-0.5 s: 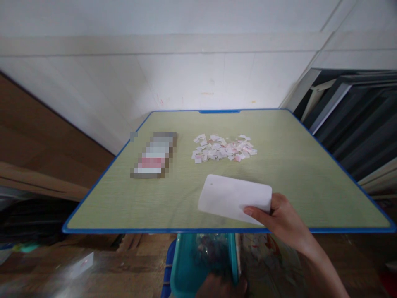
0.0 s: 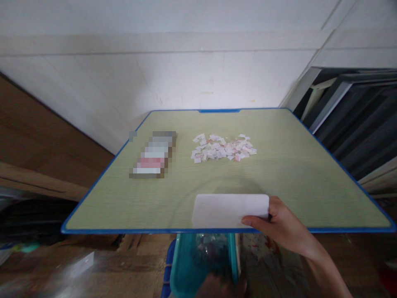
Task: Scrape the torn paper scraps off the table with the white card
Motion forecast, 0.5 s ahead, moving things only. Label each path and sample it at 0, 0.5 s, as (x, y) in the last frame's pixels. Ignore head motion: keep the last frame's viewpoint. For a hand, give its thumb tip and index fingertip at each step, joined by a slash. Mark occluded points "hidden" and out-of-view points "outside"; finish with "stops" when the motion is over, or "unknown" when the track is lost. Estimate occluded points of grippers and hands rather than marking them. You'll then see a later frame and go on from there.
right hand: (245, 219)/(240, 216) (245, 224)/(247, 229)

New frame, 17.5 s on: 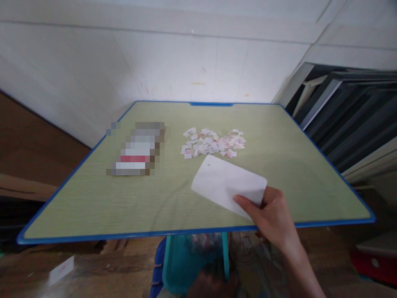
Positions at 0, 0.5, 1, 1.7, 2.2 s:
white plastic card: (229, 186) (214, 196) (208, 205) (211, 210) (203, 225)
small torn paper scrap: hidden hidden (210, 231) (204, 239) (204, 239)
right hand: (238, 200)/(238, 196) (226, 209)/(225, 205) (223, 213)/(222, 206) (227, 222)/(227, 218) (223, 233)/(226, 230)

